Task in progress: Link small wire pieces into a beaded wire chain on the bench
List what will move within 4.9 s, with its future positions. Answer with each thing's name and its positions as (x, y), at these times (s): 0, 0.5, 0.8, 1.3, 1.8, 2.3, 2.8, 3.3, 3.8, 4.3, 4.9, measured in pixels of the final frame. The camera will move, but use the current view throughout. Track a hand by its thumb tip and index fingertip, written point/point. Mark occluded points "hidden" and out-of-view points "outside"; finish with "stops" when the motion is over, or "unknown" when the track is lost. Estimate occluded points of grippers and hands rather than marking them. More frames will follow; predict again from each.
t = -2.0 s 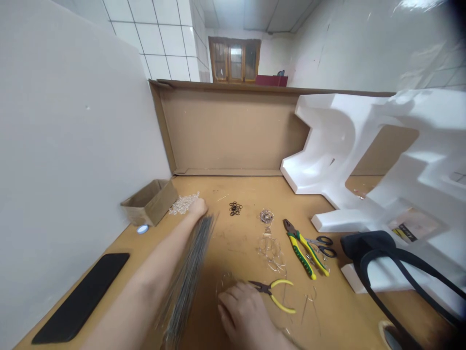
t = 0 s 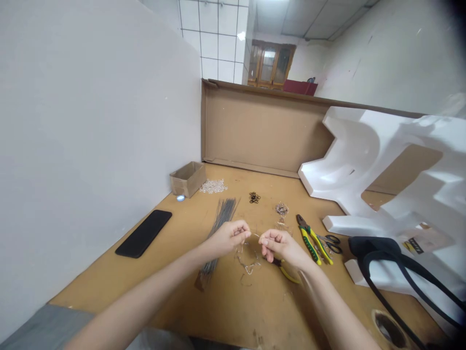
thin shiny wire piece: (256, 235) (252, 228) (254, 226) (251, 244) (252, 243) (253, 242) (253, 243) (252, 246) (252, 249) (252, 246) (252, 245)
right hand: (262, 240)/(261, 245) (261, 243)/(261, 245) (263, 240)/(262, 241) (265, 238)/(265, 240) (262, 239)/(265, 243) (263, 241)/(264, 244) (264, 241)/(264, 242) (261, 241)/(255, 239) (263, 239)/(257, 237) (264, 238)/(257, 235) (261, 240)/(255, 240)

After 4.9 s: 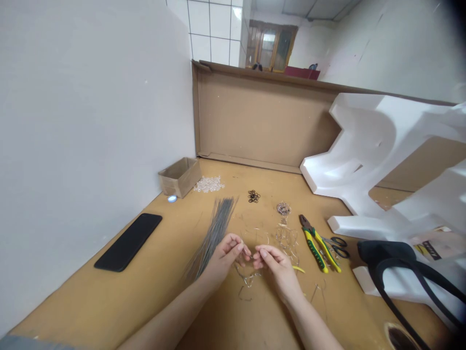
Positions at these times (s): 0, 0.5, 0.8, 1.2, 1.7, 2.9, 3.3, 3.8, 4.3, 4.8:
thin shiny wire piece: (252, 257) (252, 256) (252, 256) (252, 257) (253, 264) (249, 287) (255, 277) (257, 266) (257, 259) (231, 265)
left hand: (245, 245)/(241, 246) (245, 245)/(241, 246) (249, 250)/(244, 249) (250, 254)/(246, 253) (247, 249)/(246, 249) (234, 285)/(234, 302) (230, 275)/(231, 291) (224, 270)/(227, 283) (257, 255)/(257, 259) (256, 251)/(251, 254)
right hand: (262, 251)/(256, 249) (263, 251)/(256, 249) (263, 251)/(257, 247) (264, 251)/(257, 247) (264, 249)/(258, 245) (269, 291)/(265, 303) (280, 282)/(277, 294) (284, 269)/(280, 278) (270, 263)/(265, 272) (293, 283)/(282, 268)

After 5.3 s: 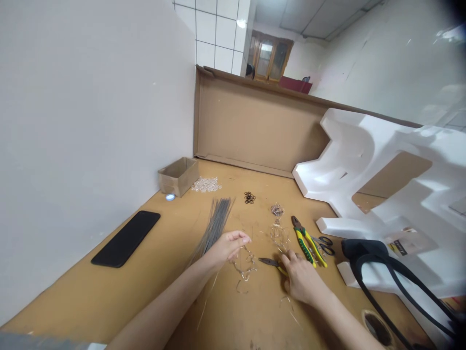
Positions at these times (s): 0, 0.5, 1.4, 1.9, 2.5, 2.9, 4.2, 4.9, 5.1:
yellow-handled needle-nose pliers: (279, 265) (266, 249) (259, 248) (254, 237) (257, 248) (258, 249) (258, 247) (258, 244) (255, 251)
thin shiny wire piece: (216, 276) (215, 280) (219, 269) (223, 263) (215, 275) (219, 258) (220, 256) (225, 258) (221, 265)
left hand: (250, 239)/(249, 244) (246, 234)/(247, 239) (243, 231)/(244, 237) (238, 229)/(237, 236) (238, 227)/(241, 232) (241, 232)/(245, 232) (241, 232)/(244, 233) (238, 227)/(241, 231) (233, 222)/(237, 225)
right hand: (292, 279)/(280, 261) (267, 255)/(261, 254) (259, 255)/(253, 253) (261, 243)/(251, 230) (260, 254)/(248, 250) (261, 254)/(249, 251) (260, 253)/(250, 252) (259, 254)/(251, 247) (253, 259)/(251, 255)

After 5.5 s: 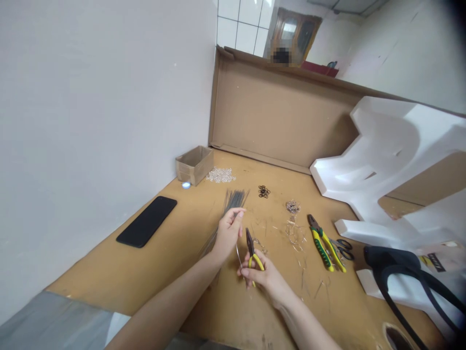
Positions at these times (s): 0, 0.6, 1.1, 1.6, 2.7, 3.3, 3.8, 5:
yellow-handled needle-nose pliers: (253, 255) (286, 228) (271, 242) (272, 251) (274, 254) (283, 254) (287, 257) (286, 260)
thin shiny wire piece: (237, 249) (276, 226) (255, 229) (253, 230) (255, 230) (265, 236) (255, 219) (260, 218)
left hand: (244, 213)/(246, 213) (268, 245)/(264, 245) (258, 228)/(254, 230) (256, 227)/(252, 228) (259, 232)/(255, 233) (259, 238)/(262, 242) (260, 230)/(257, 232) (265, 241)/(259, 241)
right hand: (242, 271)/(247, 260) (269, 234)/(275, 230) (274, 241)/(265, 244) (274, 249)/(263, 256) (274, 255)/(278, 270) (281, 247)/(280, 263) (288, 259)/(282, 257) (289, 264)/(287, 271)

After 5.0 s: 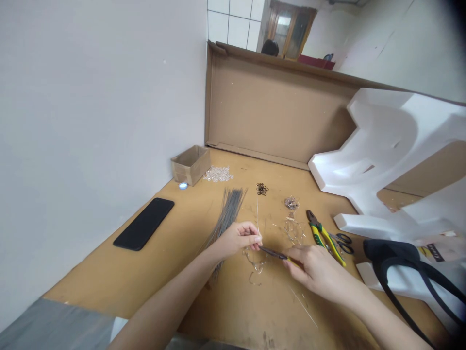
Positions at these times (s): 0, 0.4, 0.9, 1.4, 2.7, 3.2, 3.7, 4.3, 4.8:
thin shiny wire piece: (258, 216) (258, 212) (255, 209) (268, 242) (264, 232) (262, 226) (262, 240) stops
left hand: (263, 239)/(258, 240) (264, 240)/(259, 241) (261, 236)/(256, 236) (260, 257)/(260, 256) (245, 214)/(250, 217) (257, 228)/(265, 230) (250, 222)/(261, 235) (252, 240)/(244, 249) (252, 241)/(242, 247)
right hand: (288, 261)/(287, 269) (288, 261)/(288, 271) (291, 263)/(288, 266) (286, 258)/(281, 249) (289, 229)/(285, 223) (272, 235)/(267, 230) (278, 228)/(274, 227) (267, 240)/(263, 243) (264, 244)/(262, 247)

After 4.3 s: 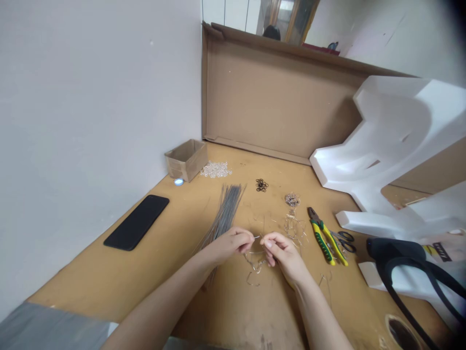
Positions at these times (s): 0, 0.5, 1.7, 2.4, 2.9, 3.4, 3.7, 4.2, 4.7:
thin shiny wire piece: (258, 237) (257, 239) (262, 238) (264, 228) (261, 229) (260, 228) (264, 222) (265, 223) (264, 229)
left hand: (250, 241)/(242, 251) (250, 242)/(239, 249) (256, 233)/(251, 248) (252, 226)/(251, 240) (251, 224)/(252, 237) (250, 223)/(253, 233) (251, 223)/(259, 228) (250, 223)/(256, 229) (255, 229)/(262, 236)
right hand: (266, 241)/(261, 244) (263, 245)/(260, 248) (273, 241)/(272, 253) (279, 231)/(280, 243) (273, 235)/(269, 249) (270, 238)/(267, 247) (275, 236)/(272, 246) (272, 236)/(264, 242) (274, 236)/(268, 236)

